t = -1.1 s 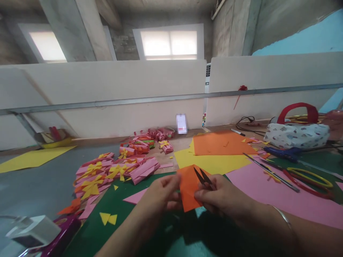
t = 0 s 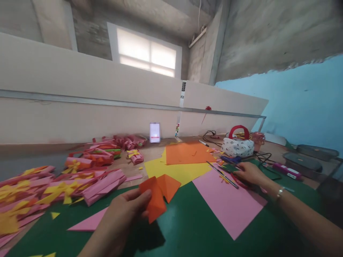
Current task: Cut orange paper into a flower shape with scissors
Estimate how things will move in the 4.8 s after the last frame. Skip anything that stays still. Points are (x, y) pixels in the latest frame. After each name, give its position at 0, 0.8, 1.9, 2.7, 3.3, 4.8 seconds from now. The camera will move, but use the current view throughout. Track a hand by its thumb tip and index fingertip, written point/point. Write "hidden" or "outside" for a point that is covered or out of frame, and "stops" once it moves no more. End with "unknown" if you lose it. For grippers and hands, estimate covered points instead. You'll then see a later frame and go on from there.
small orange paper (flower cutout): (153, 198) (157, 196) (162, 194) (165, 191) (161, 191) (165, 194)
left hand: (157, 192)/(155, 191) (162, 194)/(164, 195) (166, 199)/(168, 194) (160, 198)/(168, 193) (161, 202)/(160, 172) (164, 197)/(159, 212)
right hand: (230, 167)/(231, 168) (160, 197)/(162, 202) (162, 198)/(162, 203) (165, 195)/(163, 188) (166, 193)/(165, 201) (164, 205)/(163, 193)

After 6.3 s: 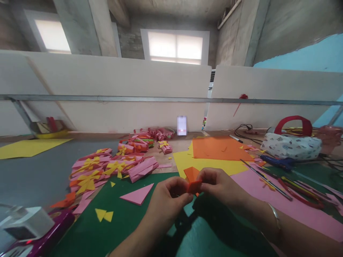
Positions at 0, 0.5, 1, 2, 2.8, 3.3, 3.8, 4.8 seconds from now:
small orange paper (flower cutout): (194, 187) (193, 185) (188, 185) (174, 181) (173, 181) (168, 176) (161, 172) (195, 234)
scissors with red and yellow handles: (292, 187) (292, 187) (292, 187) (292, 187) (292, 187) (294, 185) (261, 153) (157, 160)
left hand: (197, 197)/(192, 190) (187, 190)/(190, 192) (190, 192)/(186, 180) (189, 190)/(184, 184) (189, 185)/(183, 183) (183, 178)/(175, 176) (176, 172)/(171, 171) outside/(210, 248)
right hand: (197, 187)/(197, 187) (197, 187)/(191, 185) (198, 190)/(189, 174) (201, 178)/(199, 177) (310, 187)/(309, 193) (296, 179)/(291, 182) (252, 152)/(243, 154) (141, 163)/(144, 148)

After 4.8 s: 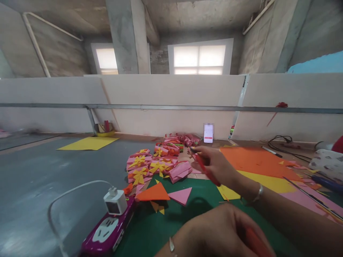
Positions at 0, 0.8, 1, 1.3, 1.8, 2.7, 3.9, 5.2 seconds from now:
small orange paper (flower cutout): (257, 243) (224, 191) (222, 189) (217, 181) (217, 180) hidden (216, 184) (216, 183)
scissors with red and yellow handles: (203, 165) (249, 197) (247, 196) (246, 200) (246, 199) (247, 201) (241, 204) (243, 204)
left hand: outside (236, 198)/(228, 195) (233, 192)/(225, 189) (230, 184)/(222, 180) (230, 182)/(222, 183) unknown
right hand: (191, 166)/(189, 152) (234, 207)/(232, 193) (237, 206)/(232, 194) (241, 213)/(237, 206) (240, 212)/(235, 204) (240, 212)/(245, 209) (236, 217)/(234, 207) (233, 212)/(243, 213)

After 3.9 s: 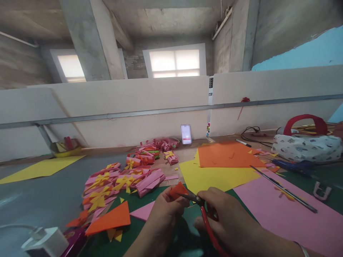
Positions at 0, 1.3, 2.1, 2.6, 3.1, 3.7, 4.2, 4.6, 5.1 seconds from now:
small orange paper (flower cutout): (178, 191) (177, 191) (180, 190) (180, 190) (181, 189) (186, 200) (186, 201) (185, 200) (188, 203)
scissors with red and yellow handles: (203, 208) (205, 208) (211, 203) (212, 201) (215, 199) (213, 206) (214, 207) (212, 206) (210, 212)
left hand: (190, 202)/(185, 194) (192, 196)/(187, 193) (193, 195)/(190, 193) (193, 195)/(189, 192) (191, 195)/(188, 194) (197, 214)/(196, 211) (198, 213)/(195, 212) (197, 213)/(193, 211) (198, 226)/(200, 219)
right hand: (199, 223)/(199, 212) (197, 219)/(207, 216) (202, 218)/(214, 213) (205, 217)/(218, 211) (207, 215)/(219, 208) (206, 224)/(216, 218) (208, 220)/(220, 218) (207, 220)/(219, 221) (204, 227)/(212, 220)

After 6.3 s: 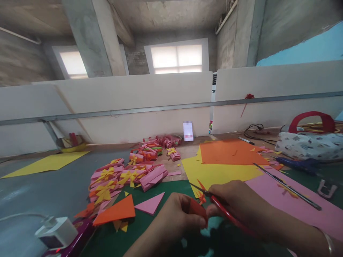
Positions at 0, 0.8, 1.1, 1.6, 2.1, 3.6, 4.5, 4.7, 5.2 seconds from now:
small orange paper (flower cutout): (198, 210) (198, 202) (200, 202) (198, 191) (187, 198) (189, 193) (198, 193) stops
scissors with red and yellow handles: (214, 199) (212, 189) (213, 189) (216, 184) (219, 176) (248, 182) stops
left hand: (206, 224)/(204, 220) (211, 210)/(204, 205) (200, 188)/(202, 200) (204, 193)/(207, 191) (190, 209)/(192, 182) (196, 202)/(195, 185) (204, 204)/(201, 183) (197, 189)/(197, 184) (194, 181)/(198, 186)
right hand: (208, 207)/(217, 211) (209, 207)/(202, 190) (209, 204)/(203, 188) (203, 190)/(203, 180) (219, 184)/(213, 177) (203, 199)/(202, 207) (206, 197)/(207, 200) (206, 201)/(207, 205) (207, 200)/(208, 207)

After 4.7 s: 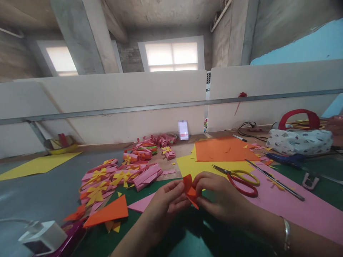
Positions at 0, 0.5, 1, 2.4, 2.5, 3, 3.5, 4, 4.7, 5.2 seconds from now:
small orange paper (flower cutout): (190, 191) (190, 191) (190, 191) (194, 192) (194, 192) (194, 192) (191, 197) (196, 197) (198, 210) (188, 197)
left hand: (189, 187)/(190, 182) (186, 179)/(191, 184) (187, 180)/(191, 185) (191, 192)/(192, 184) (191, 192)/(192, 183) (191, 192)/(191, 183) (198, 190)/(196, 186) (196, 198)/(196, 192) (204, 216)/(201, 215) (198, 199)/(194, 197)
right hand: (198, 198)/(199, 202) (199, 197)/(199, 203) (197, 198)/(199, 201) (203, 181)/(202, 185) (203, 181)/(202, 185) (201, 178)/(205, 186) (198, 196)/(196, 196) (203, 195)/(198, 188) (198, 200)/(190, 189) (198, 202)/(192, 194)

